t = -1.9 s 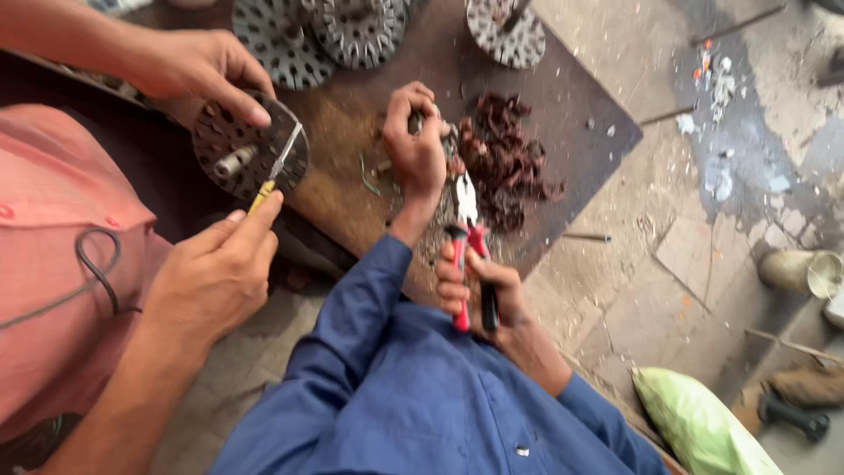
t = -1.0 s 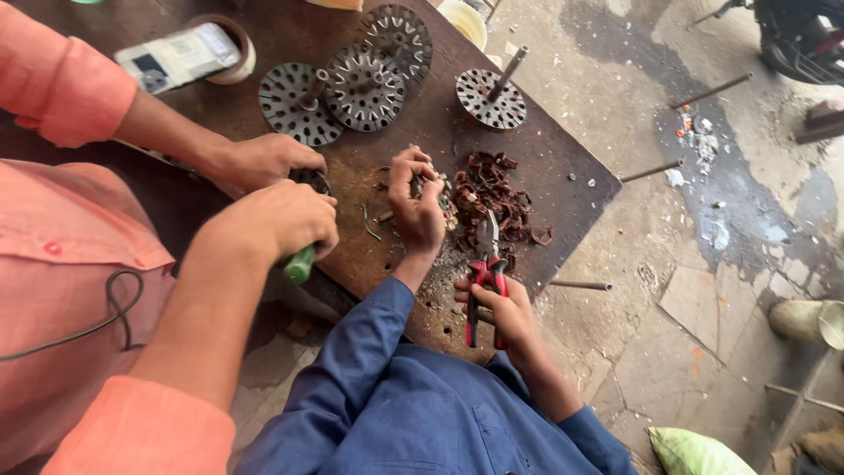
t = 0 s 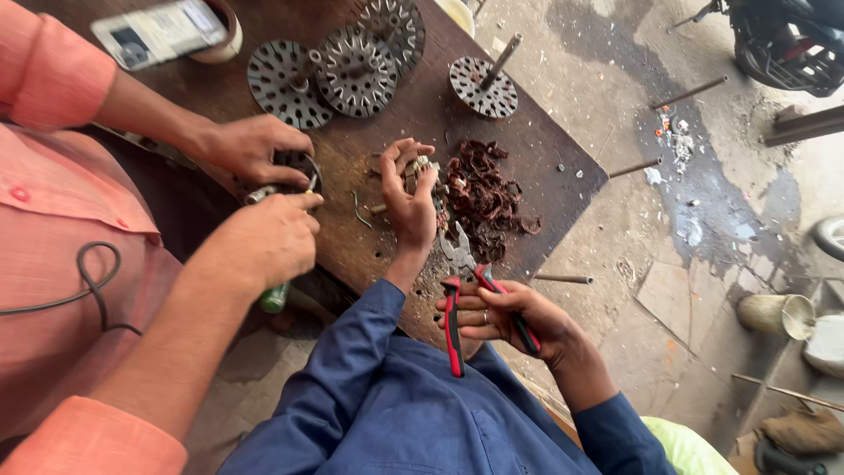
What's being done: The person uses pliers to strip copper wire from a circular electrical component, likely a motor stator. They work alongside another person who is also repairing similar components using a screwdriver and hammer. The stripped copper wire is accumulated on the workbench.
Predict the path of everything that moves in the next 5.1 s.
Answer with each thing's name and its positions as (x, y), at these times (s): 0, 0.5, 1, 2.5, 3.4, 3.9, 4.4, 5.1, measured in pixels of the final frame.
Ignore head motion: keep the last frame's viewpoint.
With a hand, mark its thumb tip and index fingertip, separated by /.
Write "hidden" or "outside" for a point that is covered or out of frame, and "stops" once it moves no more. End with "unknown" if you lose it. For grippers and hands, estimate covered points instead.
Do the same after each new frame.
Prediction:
red and black pliers: (468, 280) (467, 274) (452, 282) (464, 284) (454, 279) (448, 289) (447, 293) (454, 284)
left hand: (432, 172)/(415, 142) (434, 176)/(422, 150) (424, 179)/(415, 160) (431, 184)/(431, 184) (420, 179)/(422, 177) (419, 181)/(425, 178) (420, 182)/(424, 180) (425, 169)/(426, 155)
right hand: (482, 292)/(450, 288) (464, 285)/(452, 280) (449, 290)/(443, 281) (465, 298)/(446, 291) (447, 297)/(443, 290) (446, 296)/(429, 291) (445, 302)/(428, 295) (438, 295)/(434, 296)

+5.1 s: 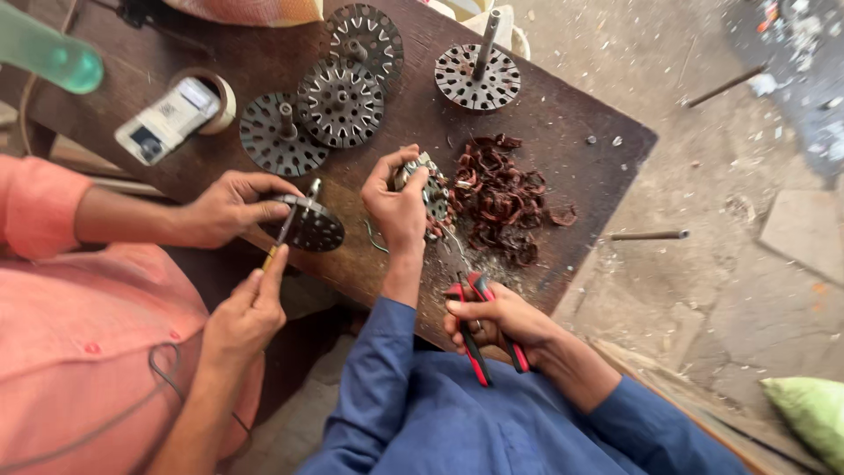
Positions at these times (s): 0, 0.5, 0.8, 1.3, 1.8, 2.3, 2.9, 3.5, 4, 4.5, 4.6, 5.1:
red and black pliers: (470, 288) (463, 278) (473, 278) (506, 259) (486, 281) (470, 298) (480, 285) (471, 279) (470, 277) (475, 264) (479, 262) (480, 272)
left hand: (420, 168)/(417, 154) (423, 164)/(418, 157) (423, 161)/(419, 155) (423, 172)/(423, 167) (418, 166)/(418, 164) (424, 181)/(422, 164) (424, 176)/(427, 171) (426, 168)/(428, 166) (424, 162)/(432, 157) (423, 179)/(429, 177) (423, 182)/(429, 175) (420, 187)/(419, 162)
right hand: (452, 303)/(451, 302) (458, 300)/(449, 299) (471, 289)/(455, 291) (500, 285)/(501, 269) (477, 296)/(466, 288) (463, 306)/(448, 302) (473, 294)/(463, 294) (472, 278)/(444, 285) (459, 304)/(468, 289) (466, 292)/(481, 274) (475, 290)/(491, 268) (471, 305)/(467, 287)

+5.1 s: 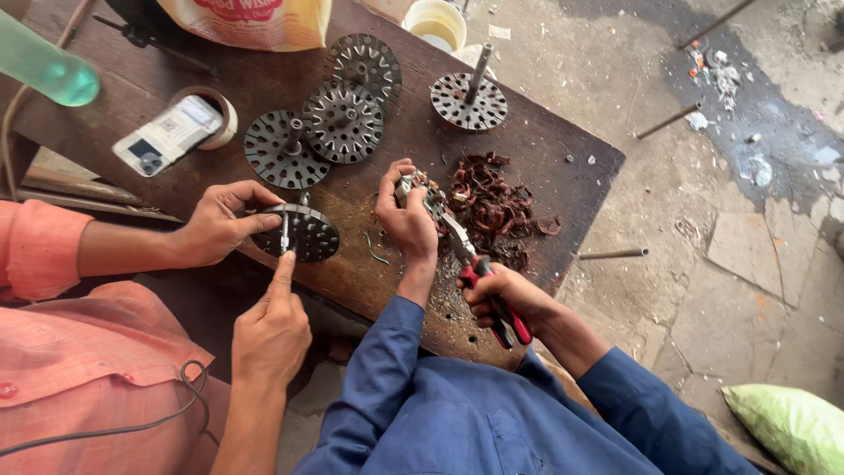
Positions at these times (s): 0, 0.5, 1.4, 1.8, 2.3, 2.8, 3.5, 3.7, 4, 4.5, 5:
red and black pliers: (476, 269) (475, 270) (475, 257) (467, 267) (472, 258) (486, 265) (468, 291) (469, 294) (471, 293) (471, 290) (469, 275)
left hand: (418, 193)/(416, 171) (432, 193)/(432, 173) (421, 188)/(420, 166) (424, 191)/(426, 169) (425, 178)/(412, 151) (426, 182)/(419, 154) (432, 177)/(427, 167) (431, 181)/(428, 168) (433, 181)/(429, 168) (431, 184)/(433, 176) (428, 176)/(433, 174)
right hand: (470, 300)/(465, 285) (482, 300)/(460, 289) (474, 279)/(484, 268) (455, 288)/(457, 275) (451, 267)/(458, 271) (477, 283)/(468, 268) (468, 318)/(446, 299) (472, 321)/(452, 300) (465, 316)/(452, 303) (465, 300)/(453, 305) (464, 276)/(452, 287)

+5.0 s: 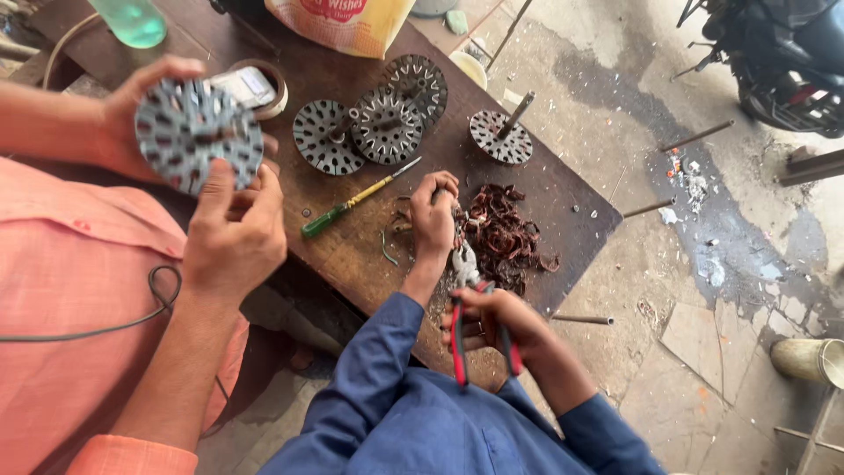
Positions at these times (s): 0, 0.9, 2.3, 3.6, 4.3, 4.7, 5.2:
red and black pliers: (471, 293) (474, 282) (485, 301) (485, 299) (504, 293) (507, 286) (480, 290)
stator with copper windings: (448, 218) (446, 220) (442, 232) (443, 245) (438, 240) (432, 234) (433, 232)
left hand: (448, 196)/(453, 194) (442, 198)/(448, 197) (432, 228)/(436, 196) (424, 225)/(417, 207) (417, 209)/(419, 204) (406, 206)/(409, 202) (412, 213)/(411, 204)
right hand: (466, 292)/(453, 303) (464, 294)/(472, 304) (474, 309)/(472, 316) (481, 300)/(486, 296) (503, 321)/(492, 318) (517, 292)/(482, 303) (481, 309)/(473, 319)

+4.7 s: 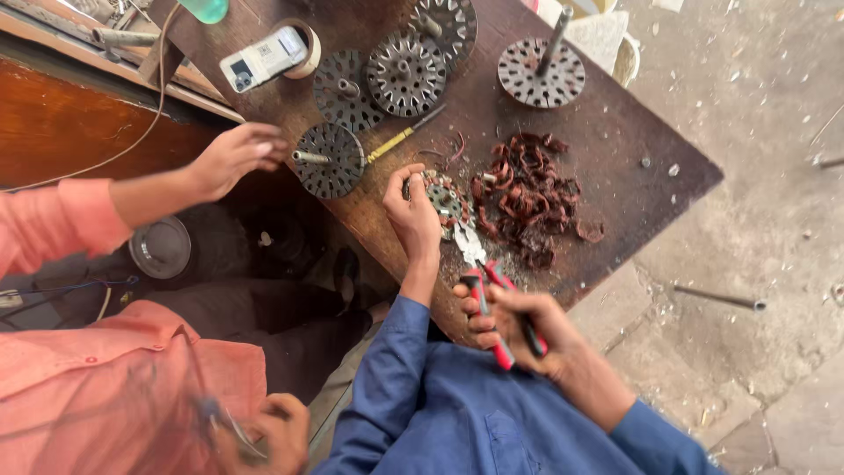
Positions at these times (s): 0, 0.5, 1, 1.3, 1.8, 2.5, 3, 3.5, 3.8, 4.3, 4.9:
red and black pliers: (481, 274) (487, 270) (484, 274) (479, 271) (493, 271) (494, 281) (496, 288) (505, 307) (504, 335) (515, 317) (529, 291)
stator with copper windings: (440, 203) (440, 201) (438, 203) (432, 201) (429, 199) (445, 206) (447, 224) (442, 233) (436, 259) (454, 257) (462, 273)
left hand: (411, 173)/(420, 167) (414, 180)/(420, 170) (409, 173)/(416, 165) (406, 170)/(413, 162) (419, 170)/(394, 162) (437, 228)/(416, 178) (433, 245)/(409, 198) (425, 257)/(395, 199) (380, 242)/(406, 204) (432, 229)/(448, 220) (445, 244)/(459, 229)
right hand: (488, 283)/(451, 287) (478, 291)/(476, 297) (480, 298)/(492, 270) (465, 294)/(473, 273) (484, 288)/(473, 279) (507, 325)/(454, 298) (510, 317)/(460, 306) (510, 315)/(482, 339) (514, 363)/(496, 372) (536, 344)/(495, 327) (527, 314)/(531, 309)

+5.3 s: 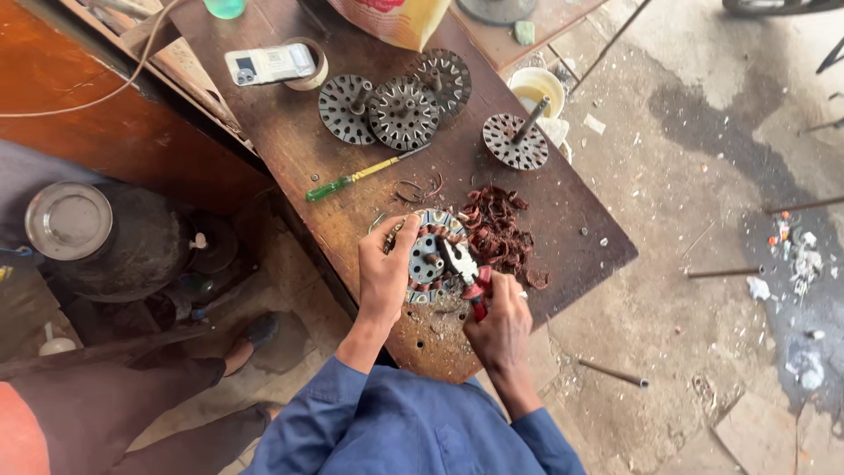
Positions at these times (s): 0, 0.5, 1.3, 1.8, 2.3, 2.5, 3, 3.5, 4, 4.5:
red and black pliers: (473, 282) (503, 274) (445, 287) (446, 304) (456, 310) (461, 300) (454, 270) (458, 290) (455, 286) (464, 290)
stator with copper windings: (427, 256) (413, 246) (393, 245) (388, 251) (405, 267) (416, 263) (415, 255) (415, 250) (411, 274) (413, 281)
left hand: (413, 221)/(422, 221) (380, 221)/(395, 230) (394, 209)/(400, 214) (412, 225)/(415, 226) (421, 230)/(422, 232) (422, 224)/(426, 227) (394, 217)/(402, 224) (415, 224)/(414, 219) (395, 239)/(403, 242) (401, 246)/(410, 247)
right hand: (478, 304)/(485, 275) (484, 289)/(490, 269) (459, 328)/(427, 301) (461, 316)/(431, 330) (443, 361)/(451, 347) (462, 317)/(457, 314) (466, 287)/(468, 269) (466, 323)/(445, 297) (465, 307)/(463, 287) (473, 306)/(474, 293)

